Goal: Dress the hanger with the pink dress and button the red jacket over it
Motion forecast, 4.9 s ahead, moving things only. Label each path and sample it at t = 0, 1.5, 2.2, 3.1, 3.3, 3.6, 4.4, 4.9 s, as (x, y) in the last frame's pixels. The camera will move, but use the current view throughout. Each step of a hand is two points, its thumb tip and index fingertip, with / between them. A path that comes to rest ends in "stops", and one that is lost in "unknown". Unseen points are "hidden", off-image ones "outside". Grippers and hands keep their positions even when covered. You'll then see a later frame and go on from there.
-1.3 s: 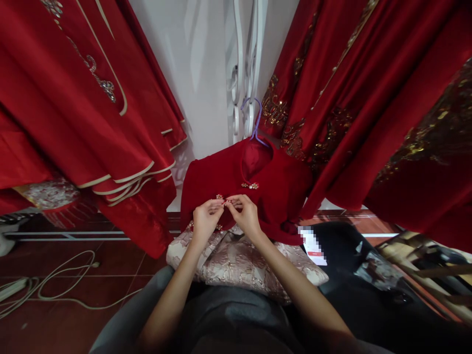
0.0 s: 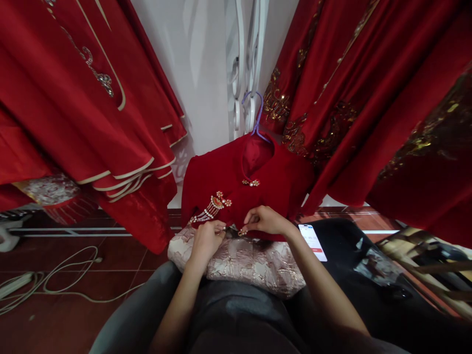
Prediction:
red jacket with gold clasps: (249, 187) (248, 187) (248, 187) (249, 189) (248, 188) (251, 193) (252, 196) (253, 160)
left hand: (223, 232)/(227, 227) (223, 228)/(223, 225) (225, 222)/(225, 222) (225, 202)/(225, 201) (228, 199)/(229, 199) (248, 188)/(251, 182) (247, 183)/(250, 177) (201, 157)/(204, 141)
right hand: (244, 228)/(245, 226) (234, 230)/(235, 220) (233, 226)/(234, 222) (245, 237)/(246, 230) (245, 237)/(246, 230) (254, 245)/(253, 236) (260, 181)/(256, 178) (285, 164)/(292, 162)

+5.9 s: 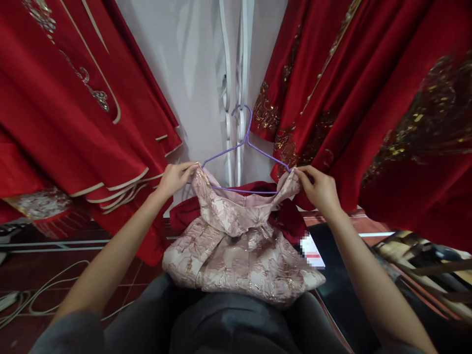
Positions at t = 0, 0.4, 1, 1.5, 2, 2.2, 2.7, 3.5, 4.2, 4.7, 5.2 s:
red jacket with gold clasps: (242, 192) (242, 192) (242, 192) (242, 192) (242, 192) (242, 192) (242, 192) (242, 192) (242, 192) (233, 186) (220, 178)
left hand: (196, 167)/(198, 166) (192, 191)/(192, 198) (254, 200)/(253, 202) (248, 210)/(247, 211) (248, 209)/(247, 211) (256, 211)/(255, 213) (229, 186)/(230, 188) (180, 180)/(179, 180) (189, 166)/(191, 169) unknown
right hand: (298, 172)/(293, 172) (300, 196)/(297, 201) (275, 181)/(273, 183) (317, 182)/(313, 183) (312, 176)/(309, 177) (293, 165)/(289, 167) (285, 165)/(284, 165) (286, 164)/(285, 163) (285, 164)/(285, 164) stops

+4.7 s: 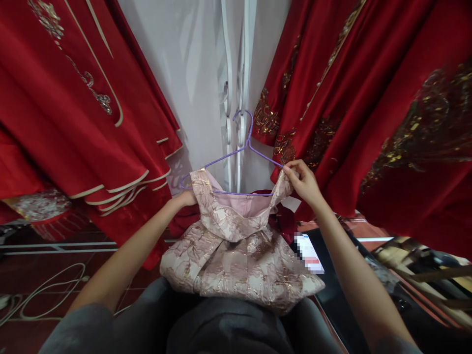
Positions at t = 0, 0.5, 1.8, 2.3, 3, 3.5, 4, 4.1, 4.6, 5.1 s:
red jacket with gold clasps: (205, 200) (221, 182) (237, 179) (237, 184) (242, 197) (239, 199) (241, 203) stops
pink brocade dress: (240, 248) (238, 248) (235, 274) stops
right hand: (286, 169)/(286, 169) (286, 169)/(287, 171) (300, 164)/(293, 157) (306, 181)/(300, 179) (244, 200)/(244, 188) (243, 206)/(239, 191) (246, 191)/(246, 187) (246, 191)/(246, 188) (247, 189)/(248, 189) (247, 193)/(246, 185)

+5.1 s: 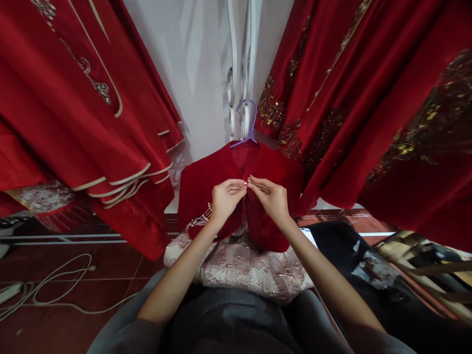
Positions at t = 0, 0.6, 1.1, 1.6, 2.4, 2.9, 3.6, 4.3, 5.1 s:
left hand: (248, 188)/(245, 184) (249, 189)/(247, 184) (250, 188)/(247, 183) (248, 186)/(249, 183) (245, 185)/(248, 183) (247, 188)/(247, 180) (255, 206)/(258, 201) (216, 207)/(210, 203) (219, 208)/(216, 204)
right hand: (250, 186)/(249, 178) (250, 185)/(250, 178) (251, 185)/(253, 176) (251, 186)/(253, 176) (249, 185)/(251, 176) (248, 188)/(253, 178) (279, 208)/(284, 199) (226, 217)/(224, 209) (222, 204)/(217, 200)

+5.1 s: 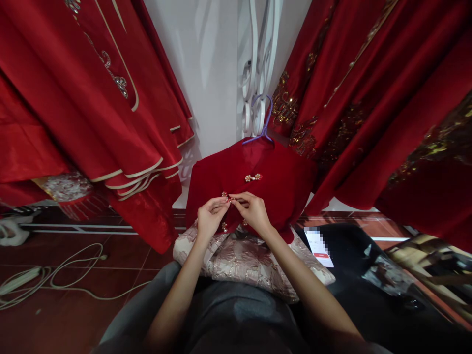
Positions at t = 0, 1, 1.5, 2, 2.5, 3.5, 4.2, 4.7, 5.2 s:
left hand: (229, 204)/(226, 199) (228, 210)/(225, 206) (226, 235)/(230, 231) (230, 235)/(231, 231) (227, 229)/(230, 228) (234, 227)/(229, 228) (234, 227)/(229, 228) (226, 204)/(227, 196) (232, 200)/(235, 201)
right hand: (233, 200)/(228, 196) (240, 201)/(238, 199) (241, 230)/(244, 224) (235, 232)/(235, 227) (233, 227)/(231, 225) (236, 227)/(235, 224) (235, 228)/(234, 225) (252, 234)/(248, 232) (260, 230)/(256, 225)

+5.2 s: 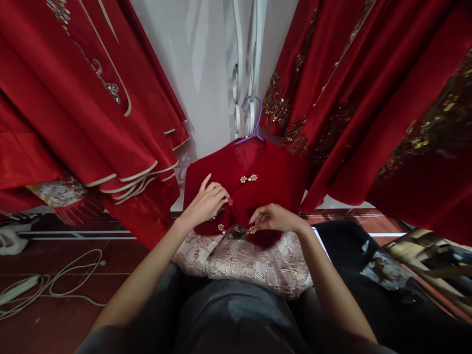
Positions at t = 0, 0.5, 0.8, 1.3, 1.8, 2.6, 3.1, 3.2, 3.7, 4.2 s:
red jacket with gold clasps: (246, 191) (247, 191) (249, 190) (251, 188) (247, 167) (202, 199) stops
pink brocade dress: (240, 261) (240, 261) (240, 261) (240, 261) (240, 261) (245, 238) (247, 245) stops
left hand: (226, 201)/(229, 202) (249, 182)/(249, 176) (252, 181)/(253, 181) (217, 171)/(221, 146) (205, 158)/(203, 155) (191, 174)/(185, 180) (244, 191)/(242, 197) (253, 190)/(250, 194) (250, 202)/(248, 205) (253, 205)/(251, 208)
right hand: (255, 229)/(250, 225) (257, 215)/(254, 212) (258, 212)/(256, 211) (256, 166)/(264, 163) (290, 150)/(299, 158) (313, 175)/(310, 176) (288, 185)/(287, 187) (288, 180)/(285, 181) (329, 177)/(327, 180) (319, 169)/(316, 169)

